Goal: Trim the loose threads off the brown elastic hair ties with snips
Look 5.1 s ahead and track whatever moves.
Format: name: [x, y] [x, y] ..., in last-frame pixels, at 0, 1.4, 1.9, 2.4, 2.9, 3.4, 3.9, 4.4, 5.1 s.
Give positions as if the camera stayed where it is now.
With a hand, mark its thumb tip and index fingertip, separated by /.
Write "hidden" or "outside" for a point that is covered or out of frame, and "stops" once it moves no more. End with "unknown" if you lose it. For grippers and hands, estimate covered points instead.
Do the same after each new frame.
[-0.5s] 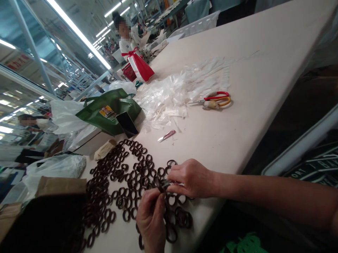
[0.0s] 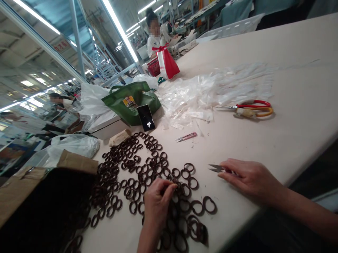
pink thread snips: [222, 169] [190, 166] [190, 173] [198, 182] [199, 183] [197, 188] [200, 186] [203, 183] [180, 155]
brown elastic hair tie: [175, 184] [180, 174] [181, 177] [182, 179] [184, 183] [186, 187] hidden hidden hidden
left hand: [170, 182]/[170, 188] [182, 176]/[175, 174] [181, 179]/[180, 179] [180, 183]/[178, 179] [183, 185]/[181, 183] [187, 187]/[185, 184] unknown
right hand: [219, 175]/[221, 175] [185, 174]/[185, 171] [181, 177]/[186, 182] [196, 178]/[201, 188] [200, 182]/[204, 191] [196, 185]/[203, 194] unknown

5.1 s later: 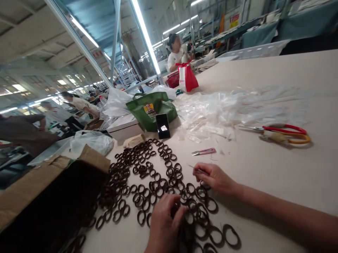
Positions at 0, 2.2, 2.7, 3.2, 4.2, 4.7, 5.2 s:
pink thread snips: [200, 171] hidden [205, 166] stops
brown elastic hair tie: hidden hidden hidden outside outside [133, 251] [133, 251]
brown elastic hair tie: hidden hidden hidden [117, 225] [117, 225] [117, 225] [117, 215]
left hand: [179, 205]/[180, 202] [145, 247]/[147, 248] unknown
right hand: [193, 174]/[197, 179] [192, 177]/[186, 169] unknown

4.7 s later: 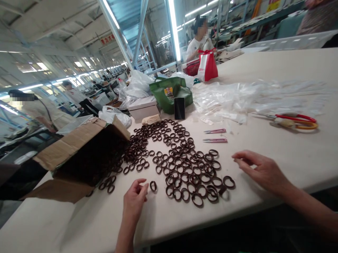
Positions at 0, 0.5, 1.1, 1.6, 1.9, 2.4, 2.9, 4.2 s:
pink thread snips: [215, 141] [215, 141] [213, 140] [225, 129] [230, 147] [196, 171] [190, 175] [197, 179]
brown elastic hair tie: [146, 165] [144, 162] [145, 169] [160, 168] [168, 168] [182, 171] [186, 172] [192, 175]
left hand: [149, 183]/[147, 182] [147, 165]/[145, 166] [145, 178]/[144, 174] [158, 173]/[159, 171] [166, 173]/[168, 169] [179, 172]/[175, 172] [183, 174]/[179, 175] [189, 179]/[183, 177]
right hand: [237, 161]/[234, 160] [251, 161]/[249, 160] [221, 142]/[221, 143] [225, 136]/[223, 133] [227, 147]/[226, 152] [201, 170]/[207, 182] [195, 175]/[200, 183] [200, 176]/[207, 188]

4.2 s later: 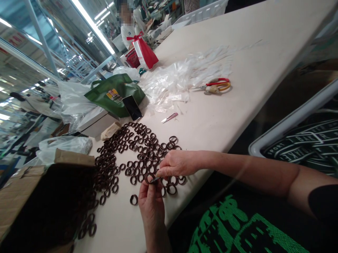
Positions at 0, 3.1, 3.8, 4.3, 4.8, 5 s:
pink thread snips: [157, 179] [194, 125] [180, 120] [158, 142] [164, 145] [164, 148]
brown elastic hair tie: hidden [133, 141] [137, 142] [151, 150] [150, 155] [152, 155]
left hand: [151, 182]/[150, 180] [137, 138]/[138, 139] [133, 142]/[134, 145] [148, 151]/[148, 154] [148, 155]/[145, 157] [149, 155]/[146, 157]
right hand: [157, 176]/[167, 181] [193, 125]/[195, 127] [175, 126]/[179, 128] [152, 149]/[155, 149] [165, 148]/[168, 145] [165, 152]/[169, 147]

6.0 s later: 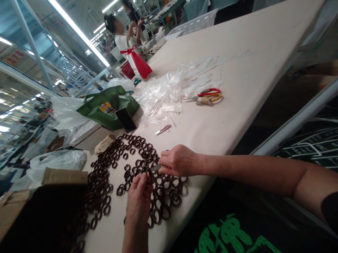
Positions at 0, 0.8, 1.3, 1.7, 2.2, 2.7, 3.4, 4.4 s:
pink thread snips: [157, 168] [161, 168] [161, 172] [161, 174] [164, 169] [159, 185] [163, 168] [162, 173]
brown elastic hair tie: [149, 175] [153, 176] [153, 178] [154, 178] [156, 178] [153, 178] [160, 180] [160, 188]
left hand: [145, 175]/[145, 178] [150, 176]/[151, 181] [149, 177]/[149, 182] unknown
right hand: [158, 172]/[166, 165] [160, 170]/[168, 166] [160, 177]/[168, 170] [162, 179]/[169, 172] [161, 179]/[168, 173] [157, 189]/[158, 186] [161, 179]/[162, 175] [160, 181]/[164, 181]

